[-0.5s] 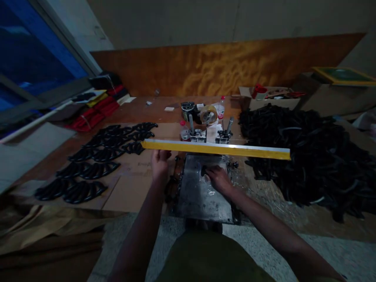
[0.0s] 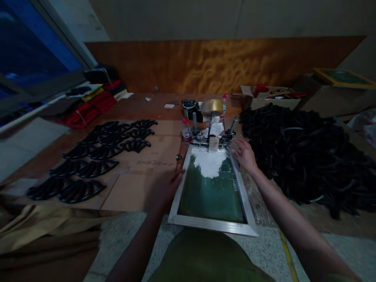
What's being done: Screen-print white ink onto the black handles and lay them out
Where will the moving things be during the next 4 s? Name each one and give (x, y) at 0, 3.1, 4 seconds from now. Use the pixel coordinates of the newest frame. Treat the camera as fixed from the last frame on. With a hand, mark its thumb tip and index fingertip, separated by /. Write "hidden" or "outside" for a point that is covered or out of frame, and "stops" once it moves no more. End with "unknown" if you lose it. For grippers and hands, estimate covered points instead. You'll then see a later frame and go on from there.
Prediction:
right hand: (233, 151)/(232, 143) (253, 171)/(247, 164) (216, 152)/(213, 147)

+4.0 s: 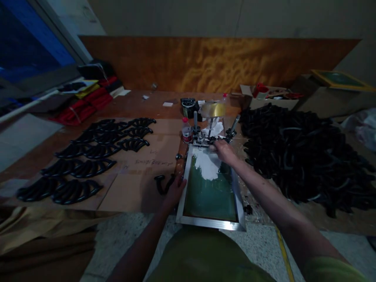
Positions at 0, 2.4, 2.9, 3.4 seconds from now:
aluminium screen-printing frame with green mesh: hidden (224, 147) (224, 147) (216, 182)
small wooden squeegee: (214, 146) (216, 135) stops

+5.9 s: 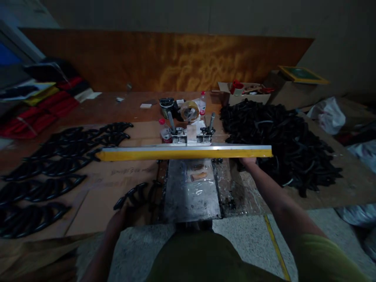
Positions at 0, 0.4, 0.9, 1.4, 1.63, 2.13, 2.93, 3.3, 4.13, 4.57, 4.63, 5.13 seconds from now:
aluminium screen-printing frame with green mesh: (187, 152) (187, 152) (196, 151) (192, 180) (191, 189) (191, 187) (192, 189) (203, 146) (209, 150) (209, 150) (209, 150) (201, 178)
small wooden squeegee: (192, 136) (192, 136) (192, 136) (192, 136) (192, 136) (190, 164) (189, 147) (193, 133) stops
curved black handle: hidden (240, 163) (200, 169) hidden hidden hidden hidden (191, 171) (136, 196) (113, 206) (111, 208) (108, 213)
curved black handle: hidden hidden hidden hidden hidden hidden hidden hidden (235, 161) (198, 168) (194, 169) hidden
left hand: (128, 220)/(125, 205) (129, 191)/(129, 198) (143, 161)/(147, 168) (147, 165)/(160, 166) (164, 184)/(163, 177) (167, 185)/(166, 178) (161, 182)/(162, 175) (148, 150)/(155, 147) unknown
right hand: (240, 153)/(241, 151) (239, 155)/(242, 154) (211, 173)/(207, 168) unknown

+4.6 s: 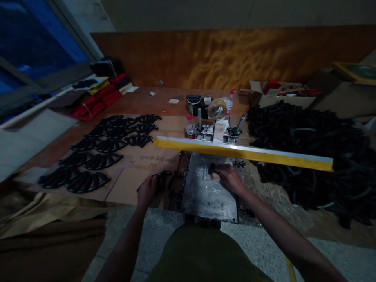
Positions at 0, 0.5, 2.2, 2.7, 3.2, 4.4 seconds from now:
aluminium screen-printing frame with green mesh: (234, 151) (221, 178) (232, 149) (237, 143) stops
curved black handle: (164, 179) (164, 179) (164, 179) (164, 179) (153, 181) (146, 175)
curved black handle: (157, 181) (157, 181) (157, 181) (157, 181) (140, 184) (135, 175)
curved black handle: (148, 185) (148, 185) (148, 185) (148, 185) (133, 188) (124, 176)
curved black handle: (142, 187) (140, 191) (140, 191) (140, 191) (126, 193) (115, 180)
curved black handle: (216, 168) hidden (217, 169) (180, 191) hidden hidden
left hand: (156, 177)/(157, 181) (178, 156)/(187, 159) (179, 141)/(186, 142) (174, 188)/(180, 188) (134, 191)/(141, 197) (134, 181)/(130, 182)
right hand: (220, 174)/(215, 170) (246, 155)/(244, 153) (235, 160)/(234, 158) (182, 197)/(182, 195) (154, 186)/(157, 183) (151, 184)/(151, 177)

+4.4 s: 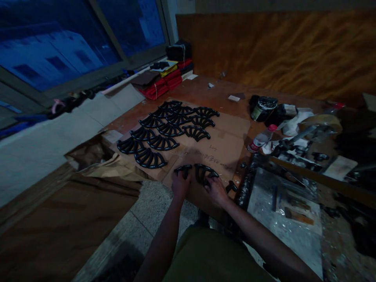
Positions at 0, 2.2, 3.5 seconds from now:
aluminium screen-printing frame with green mesh: (329, 184) (329, 184) (295, 228)
curved black handle: (201, 173) (203, 150) (203, 150)
curved black handle: (197, 173) (200, 150) (200, 150)
curved black handle: (186, 170) (198, 150) (198, 150)
curved black handle: (179, 171) (197, 152) (197, 152)
left hand: (190, 175)/(184, 174) (240, 189)/(235, 182) (284, 200)/(277, 198)
right hand: (207, 187)/(206, 178) outside (365, 219)/(355, 206)

